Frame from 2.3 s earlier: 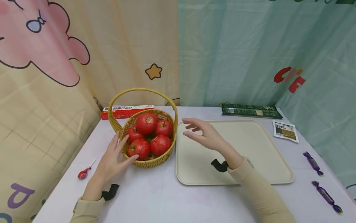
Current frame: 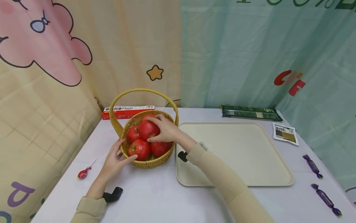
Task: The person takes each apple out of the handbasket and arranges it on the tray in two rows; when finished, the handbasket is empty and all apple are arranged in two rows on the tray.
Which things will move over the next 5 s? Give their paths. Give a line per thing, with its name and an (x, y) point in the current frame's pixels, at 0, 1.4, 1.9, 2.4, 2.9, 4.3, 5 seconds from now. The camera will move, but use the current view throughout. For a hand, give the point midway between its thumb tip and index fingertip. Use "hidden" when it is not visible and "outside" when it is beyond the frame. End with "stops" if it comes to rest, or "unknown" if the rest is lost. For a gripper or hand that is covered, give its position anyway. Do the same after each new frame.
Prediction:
red apple: (149, 129) (197, 126) (205, 127) (199, 129) stops
right hand: (145, 129) (197, 128) (204, 128) (197, 130) (197, 117) (150, 147) (150, 143)

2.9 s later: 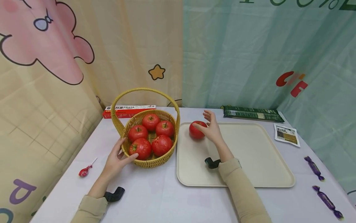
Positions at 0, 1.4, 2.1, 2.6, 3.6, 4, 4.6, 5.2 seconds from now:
red apple: (162, 146) (159, 146) (159, 143) (167, 143) (215, 125) (222, 130) stops
right hand: (198, 117) (151, 146) (152, 143) (160, 143) (214, 121) (222, 125) (226, 127) (219, 111)

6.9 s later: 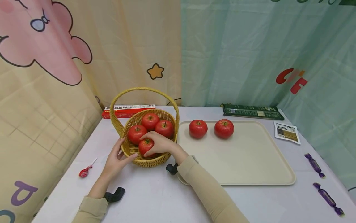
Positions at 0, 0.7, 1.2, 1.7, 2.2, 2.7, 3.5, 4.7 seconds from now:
red apple: (148, 147) (157, 136) (220, 107) (253, 117) (249, 127) stops
right hand: (140, 148) (151, 133) (217, 105) (252, 112) (249, 122) (254, 113) (190, 107) (152, 129)

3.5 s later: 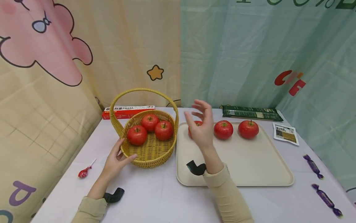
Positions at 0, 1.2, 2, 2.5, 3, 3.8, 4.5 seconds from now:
red apple: (164, 130) (160, 131) (152, 146) (151, 143) (178, 133) (200, 157) (200, 158)
right hand: (189, 107) (152, 130) (145, 146) (145, 142) (174, 132) (196, 158) (187, 142)

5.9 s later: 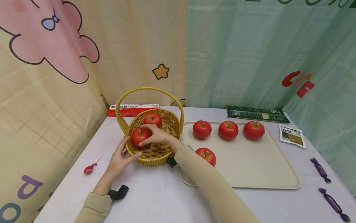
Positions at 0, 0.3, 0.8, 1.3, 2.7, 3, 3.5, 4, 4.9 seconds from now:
red apple: (141, 138) (141, 145) (152, 150) (177, 133) (237, 159) stops
right hand: (137, 136) (137, 144) (148, 150) (172, 133) (234, 155) (220, 131) (162, 112) (143, 116) (142, 124)

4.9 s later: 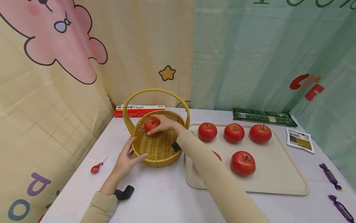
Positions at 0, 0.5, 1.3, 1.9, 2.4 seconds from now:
red apple: (153, 126) (146, 145) (155, 136) (232, 122) (279, 147)
right hand: (147, 124) (143, 145) (152, 136) (232, 122) (280, 146)

